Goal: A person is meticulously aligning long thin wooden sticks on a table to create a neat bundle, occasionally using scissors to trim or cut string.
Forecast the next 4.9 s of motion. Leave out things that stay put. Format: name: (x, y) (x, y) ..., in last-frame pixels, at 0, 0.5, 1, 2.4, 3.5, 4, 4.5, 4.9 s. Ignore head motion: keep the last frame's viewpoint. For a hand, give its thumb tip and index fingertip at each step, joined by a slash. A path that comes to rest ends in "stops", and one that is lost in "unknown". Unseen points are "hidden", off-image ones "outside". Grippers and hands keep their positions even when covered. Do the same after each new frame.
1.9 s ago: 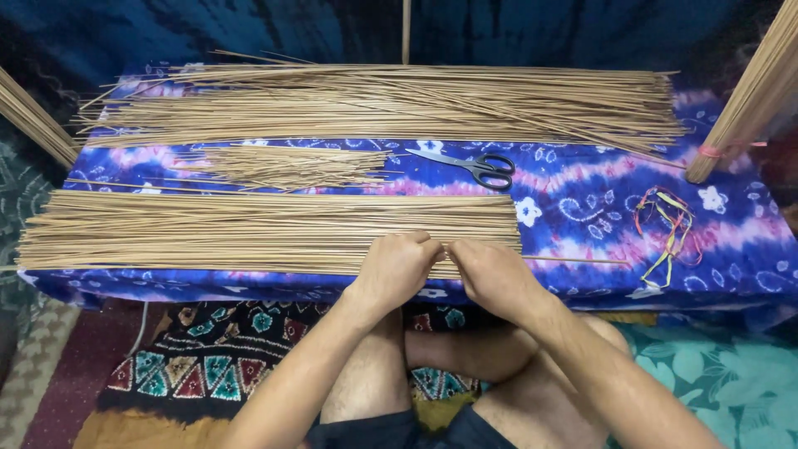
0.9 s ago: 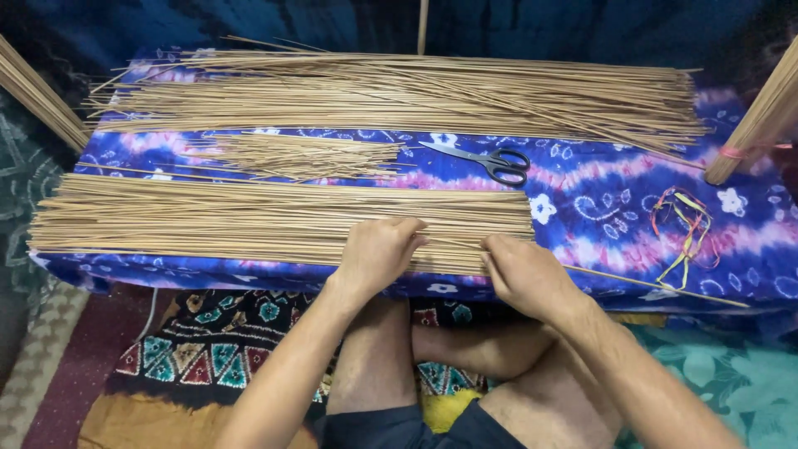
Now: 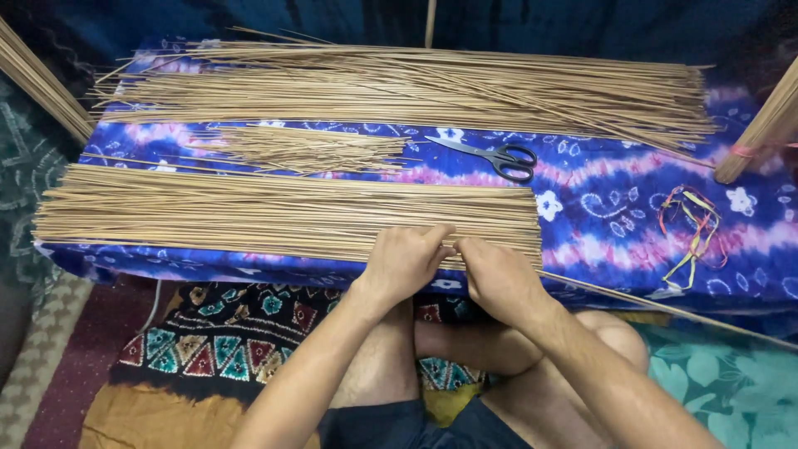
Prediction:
black-handled scissors: (495, 157) (495, 157) (495, 157) (495, 157) (498, 166) (460, 216) (433, 204) (433, 205)
long thin wooden stick: (549, 276) (556, 283) (549, 287) (439, 275) (416, 273) (417, 278) stops
left hand: (445, 249)/(450, 230) (431, 242)/(436, 220) (389, 221)/(397, 199) (397, 198)/(392, 193) (396, 215)/(392, 206) (397, 217)/(392, 207) stops
right hand: (470, 266)/(464, 259) (476, 268)/(476, 266) (503, 272)/(486, 265) (477, 224)/(473, 214) (522, 186)/(525, 184) (455, 248)/(502, 240) (433, 236)/(473, 218) (443, 232)/(474, 217)

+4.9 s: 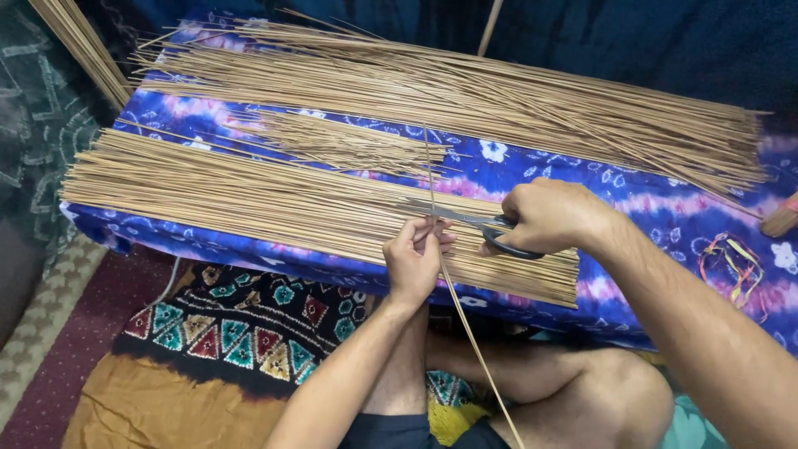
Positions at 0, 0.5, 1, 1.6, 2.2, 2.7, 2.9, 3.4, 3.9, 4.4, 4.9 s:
black-handled scissors: (486, 226) (491, 226) (497, 224) (486, 217) (479, 212) (482, 213) (482, 212) (483, 208) (532, 184) (526, 188) (539, 189)
long thin wooden stick: (454, 297) (454, 295) (454, 298) (456, 297) (455, 297) (454, 297) (455, 297) (469, 337) (468, 331) (488, 329) (508, 270)
left hand: (433, 234)/(438, 223) (435, 233)/(440, 224) (437, 229)/(441, 221) (437, 229)/(440, 222) (436, 229)/(439, 224) (438, 229)/(440, 226) (437, 229)/(439, 224) (437, 231)/(442, 222) (437, 227)/(436, 220) (439, 214)/(434, 205) (364, 162)/(355, 156)
right hand: (491, 254)/(524, 242) (492, 254)/(525, 242) (516, 239)/(533, 244) (485, 241)/(525, 235) (505, 239)/(525, 222) (501, 246)/(525, 230) (504, 230)/(524, 213) (511, 212)/(520, 210) (536, 199)/(558, 190) (542, 206)/(543, 168) (503, 263)/(488, 276)

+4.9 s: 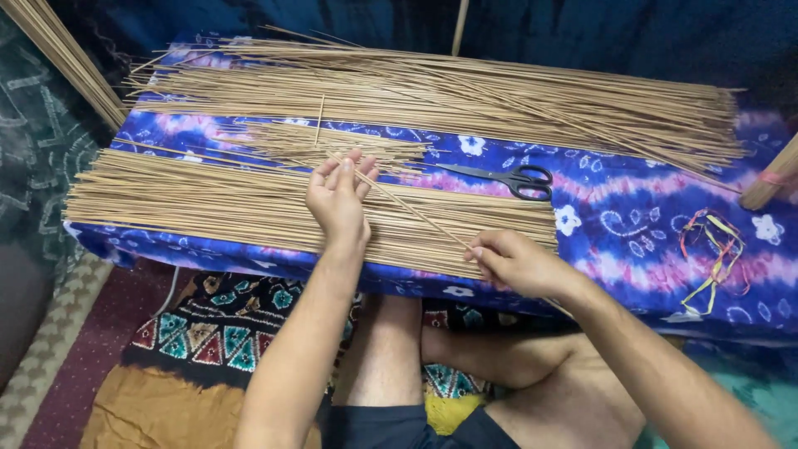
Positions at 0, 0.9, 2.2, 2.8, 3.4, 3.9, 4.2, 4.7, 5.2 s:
long thin wooden stick: (486, 258) (595, 281) (344, 241) (329, 207) (317, 203) hidden hidden hidden hidden
left hand: (343, 163)/(334, 158) (447, 243)/(448, 246) (464, 249)/(463, 247) (441, 214)/(441, 213) (432, 208)/(432, 205) (437, 214)/(441, 191) (445, 230)/(437, 194) (391, 178)/(386, 161) (317, 131)/(317, 131)
right hand: (480, 252)/(468, 265) (485, 253)/(482, 256) (496, 251)/(500, 254) (580, 232)/(584, 220) (559, 227)/(564, 217) (570, 229)/(572, 219) (533, 253)/(569, 215) (514, 225)/(545, 182) (459, 194)/(474, 157)

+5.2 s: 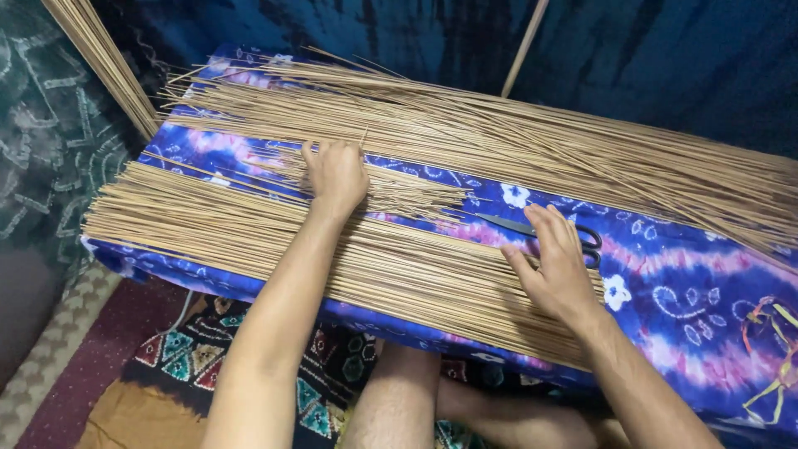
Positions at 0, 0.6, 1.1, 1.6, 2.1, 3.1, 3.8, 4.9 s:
long thin wooden stick: hidden hidden hidden (439, 137) (457, 229) (404, 256) (301, 250) (327, 229)
short wooden stick offcut: (359, 150) (407, 168) hidden hidden hidden hidden hidden hidden
left hand: (357, 161)/(357, 160) (402, 174)/(406, 169) (449, 157)/(444, 151) (442, 139)/(438, 142) (494, 234)/(500, 238) (476, 277)/(478, 288) (460, 280)/(461, 277) (455, 267)/(464, 257)
right hand: (504, 251)/(525, 212) (506, 211)/(521, 189) (513, 215)/(526, 194) (517, 224)/(530, 199) (525, 251)/(527, 230) (576, 312)/(574, 305) (603, 321)/(601, 310) (613, 314)/(613, 309)

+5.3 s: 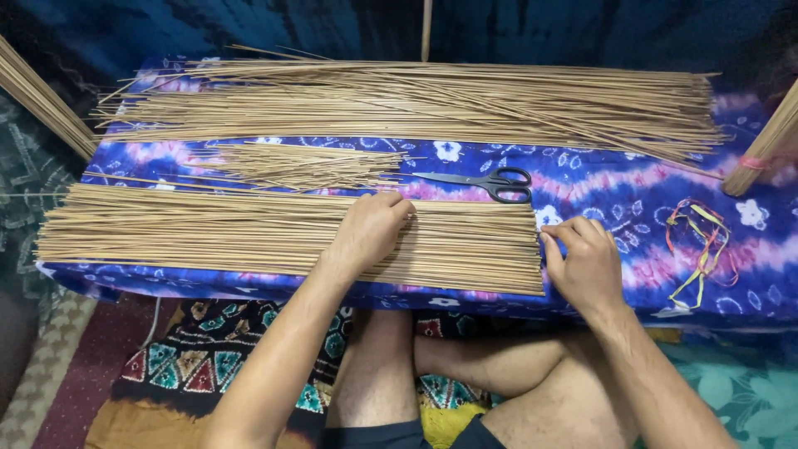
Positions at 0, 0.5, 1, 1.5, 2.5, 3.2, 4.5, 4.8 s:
long thin wooden stick: (272, 207) (273, 209) (273, 218) (269, 259) (276, 265) (276, 267) (376, 252) (432, 247)
left hand: (403, 224)/(407, 214) (406, 224)/(408, 217) (400, 229)/(402, 227) (408, 242)/(413, 246) (415, 247)/(420, 251) (417, 248)/(421, 253) (435, 252)/(434, 263) (412, 246)/(406, 245)
right hand: (543, 236)/(543, 233) (545, 235)/(544, 230) (549, 238)/(541, 230) (553, 232)/(560, 215) (551, 239)/(567, 216) (557, 243)/(568, 218) (464, 274)/(466, 271) (514, 265)/(511, 264)

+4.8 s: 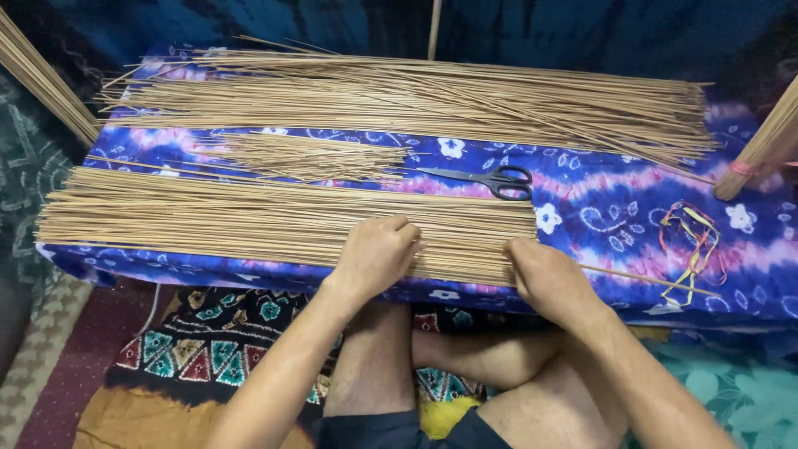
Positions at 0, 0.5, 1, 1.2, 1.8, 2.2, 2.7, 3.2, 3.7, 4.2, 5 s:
black-handled scissors: (490, 181) (490, 181) (490, 181) (490, 181) (490, 181) (490, 181) (490, 181) (490, 181) (491, 183) (501, 177) (454, 236)
long thin wooden stick: (436, 243) (487, 263) (543, 284) (545, 281) (587, 325) (528, 307) (473, 307) (439, 290) (427, 273) (433, 294) (431, 297)
left hand: (417, 241)/(412, 240) (446, 255)/(439, 259) (434, 248)/(427, 251) (445, 254)/(437, 258) (431, 249)/(427, 248) (404, 225)/(401, 218) (413, 215)/(415, 209) (408, 219)/(405, 215) (407, 227)/(405, 222) (415, 244)/(414, 238) (418, 250)/(419, 243)
right hand: (516, 263)/(513, 262) (480, 272)/(473, 267) (470, 272)/(467, 265) (480, 275)/(472, 270) (497, 287)/(479, 272) (501, 276)/(477, 272) (466, 293)/(446, 276) (474, 259)/(468, 245) (514, 196)/(511, 182) (522, 195)/(530, 182) (454, 267)/(492, 249)

